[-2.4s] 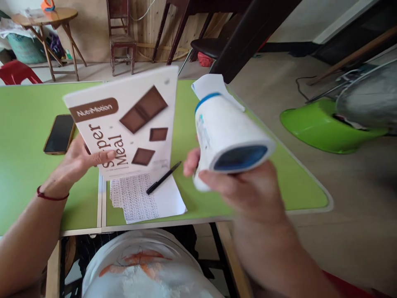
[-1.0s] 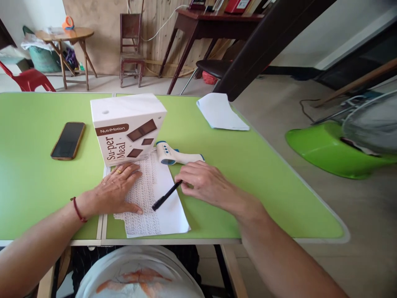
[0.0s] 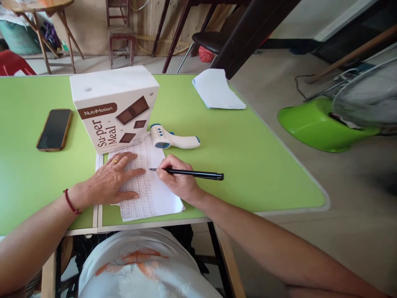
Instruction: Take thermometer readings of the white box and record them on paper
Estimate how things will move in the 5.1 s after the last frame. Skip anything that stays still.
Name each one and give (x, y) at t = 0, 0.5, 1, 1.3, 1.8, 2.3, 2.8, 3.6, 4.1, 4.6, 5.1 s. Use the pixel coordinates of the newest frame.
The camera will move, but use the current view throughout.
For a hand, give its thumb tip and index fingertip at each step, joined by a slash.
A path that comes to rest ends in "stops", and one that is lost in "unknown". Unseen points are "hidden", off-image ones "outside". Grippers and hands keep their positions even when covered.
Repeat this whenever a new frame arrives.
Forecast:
black pen: (187, 173) (185, 174) (186, 173) (184, 173) (185, 173) (183, 175) (188, 172) (187, 173) (187, 172) (189, 172) (195, 176)
right hand: (158, 169)/(163, 173) (156, 171)/(163, 175) (158, 170)/(164, 174) (157, 170)/(162, 175) (157, 170)/(162, 175) (157, 170)/(162, 175) (159, 169)/(165, 173) (159, 169)/(165, 174) (160, 168)/(166, 173) (161, 168)/(167, 173) (165, 165)/(170, 172)

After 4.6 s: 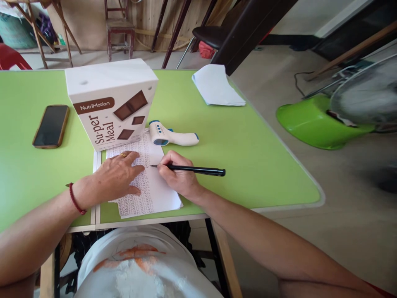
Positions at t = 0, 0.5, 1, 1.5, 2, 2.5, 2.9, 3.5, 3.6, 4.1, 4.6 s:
white NutriMotion meal box: (112, 108) (112, 108) (112, 109) (110, 105) (136, 127) stops
white and blue infrared thermometer: (170, 136) (170, 136) (170, 136) (163, 135) (248, 128) (155, 185) stops
black pen: (189, 169) (194, 173) (169, 170) (176, 161) stops
left hand: (135, 190)/(140, 172) (137, 191)/(140, 173) (119, 140)/(117, 121) (105, 133)/(102, 113) (126, 151)/(129, 138) (125, 157)/(125, 147) (126, 158)/(124, 149) (127, 158)/(123, 151) (127, 158)/(124, 151) (127, 159)/(124, 151) (126, 158)/(125, 147)
right hand: (160, 165)/(166, 170) (164, 162)/(169, 169) (188, 158)/(184, 165) (173, 145)/(165, 133) (207, 157)/(202, 135) (140, 195)/(138, 189) (138, 194)/(138, 196) stops

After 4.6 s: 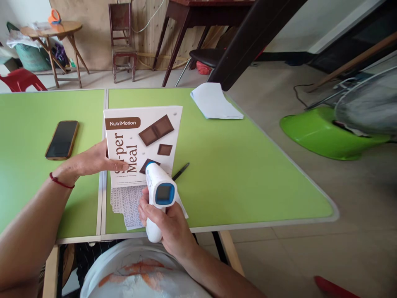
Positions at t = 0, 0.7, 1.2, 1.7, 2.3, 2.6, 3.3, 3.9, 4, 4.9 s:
white NutriMotion meal box: (142, 146) (126, 119) (130, 125) stops
white and blue infrared thermometer: (159, 196) (176, 146) (171, 149) (175, 151) stops
black pen: (179, 173) (179, 173) (179, 173) (186, 169) (195, 186) (191, 185) (189, 187) (191, 187) (191, 187) (195, 186)
left hand: (132, 169)/(131, 159) (121, 146)/(113, 123) (115, 155)/(105, 140) (144, 191)/(140, 171) (145, 192)/(143, 175) (144, 194)/(143, 185) (143, 193)/(142, 187) (143, 193)/(145, 184) stops
right hand: (143, 204)/(141, 209) (176, 159)/(172, 141) (181, 156)/(173, 153) (186, 169)/(185, 172) (165, 181)/(167, 180) (163, 181)/(167, 185) (162, 182)/(166, 186) (162, 181)/(168, 186) (163, 182)/(168, 187) (166, 180)/(170, 185)

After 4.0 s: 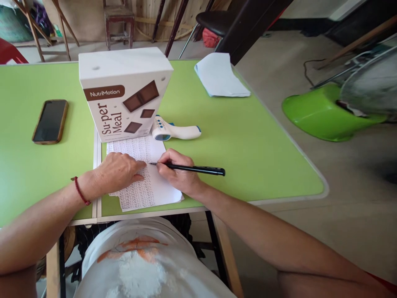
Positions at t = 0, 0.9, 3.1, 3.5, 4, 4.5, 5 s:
white NutriMotion meal box: (125, 97) (125, 97) hidden (123, 99) (132, 113) (139, 139) (137, 139)
white and blue infrared thermometer: (173, 131) (173, 131) (173, 131) (173, 131) (230, 97) (174, 170) (167, 165)
black pen: (188, 168) (191, 167) (159, 166) stops
right hand: (158, 165)/(163, 169) (161, 163)/(165, 168) (174, 153)/(163, 152) (172, 141)/(165, 126) (198, 126)/(204, 111) (154, 196)/(151, 191) (146, 187)/(146, 188)

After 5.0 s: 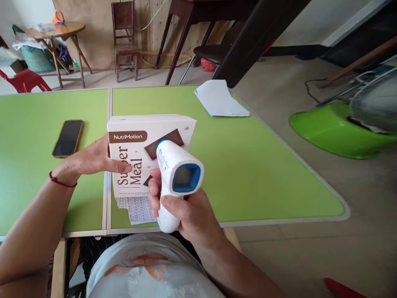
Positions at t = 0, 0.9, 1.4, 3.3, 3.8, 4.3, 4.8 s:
white NutriMotion meal box: (148, 155) (149, 154) (149, 154) (140, 124) stops
white and blue infrared thermometer: (176, 179) (177, 178) (177, 178) (180, 149) stops
black pen: (167, 181) (167, 181) (167, 181) (167, 181) (223, 173) (202, 185) (197, 184)
left hand: (137, 173)/(139, 152) (139, 176)/(139, 157) (141, 176)/(146, 153) (136, 152)/(136, 131) (151, 209)/(151, 186) (151, 215)/(153, 191) (152, 215)/(153, 190)
right hand: (157, 197)/(157, 199) (158, 197)/(161, 200) (158, 198)/(160, 199) (183, 166)/(174, 168) (193, 157)/(194, 160) (166, 181)/(170, 182) (164, 179)/(169, 185)

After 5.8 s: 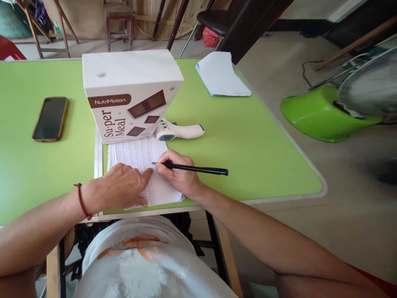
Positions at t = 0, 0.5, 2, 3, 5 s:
white NutriMotion meal box: (131, 99) (131, 99) (131, 99) (131, 99) (144, 131)
black pen: (190, 168) (191, 168) (195, 166) (181, 174) (165, 170)
left hand: (143, 199)/(144, 176) (143, 198)/(145, 174) (144, 200)/(145, 175) (140, 197)/(138, 179) (134, 146)/(136, 111)
right hand: (158, 164)/(163, 169) (158, 163)/(164, 170) (162, 162)/(166, 168) (168, 152)/(161, 151) unknown

